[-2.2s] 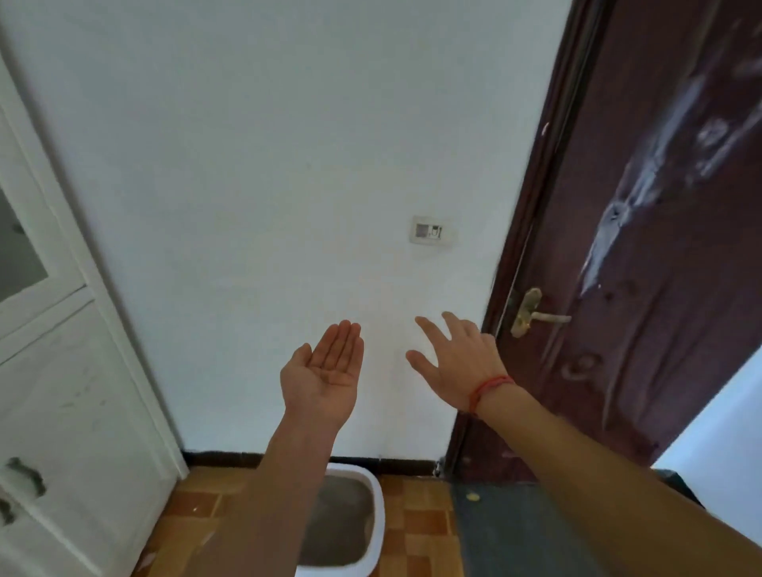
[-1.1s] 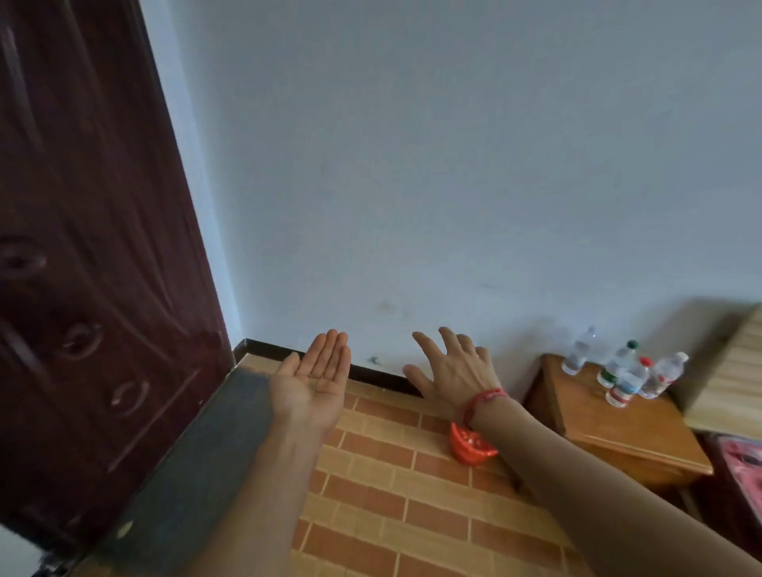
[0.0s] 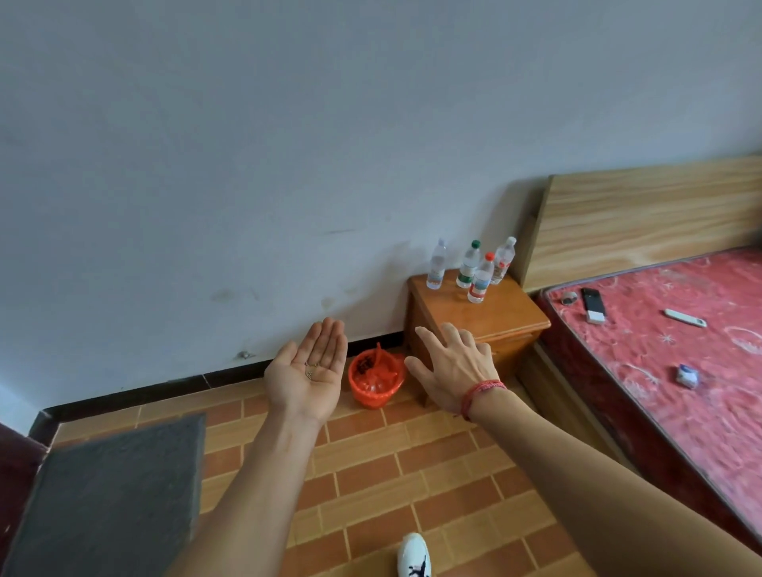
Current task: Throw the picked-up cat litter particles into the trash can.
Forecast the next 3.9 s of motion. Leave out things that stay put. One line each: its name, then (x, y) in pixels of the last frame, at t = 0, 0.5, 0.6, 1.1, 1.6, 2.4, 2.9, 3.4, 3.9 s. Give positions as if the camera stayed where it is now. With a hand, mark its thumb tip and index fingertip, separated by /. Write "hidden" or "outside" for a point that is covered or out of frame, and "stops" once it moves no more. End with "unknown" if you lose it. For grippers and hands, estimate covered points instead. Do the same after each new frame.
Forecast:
small bunch of cat litter particles: (311, 371) (350, 302) (352, 298) (349, 284) (355, 318) (362, 369) hidden hidden hidden
left hand: (302, 341)/(326, 325) (343, 282)/(360, 272) (344, 279)/(361, 269) (343, 271)/(357, 265) (347, 309)/(360, 305) (354, 360)/(365, 361) (351, 350)/(361, 359) (353, 350)/(365, 354) (361, 359)/(362, 357)
right hand: (409, 352)/(420, 324) (419, 290)/(424, 277) (417, 287)/(422, 274) (396, 273)/(403, 268) (388, 298)/(392, 296) (381, 354)/(383, 352) stops

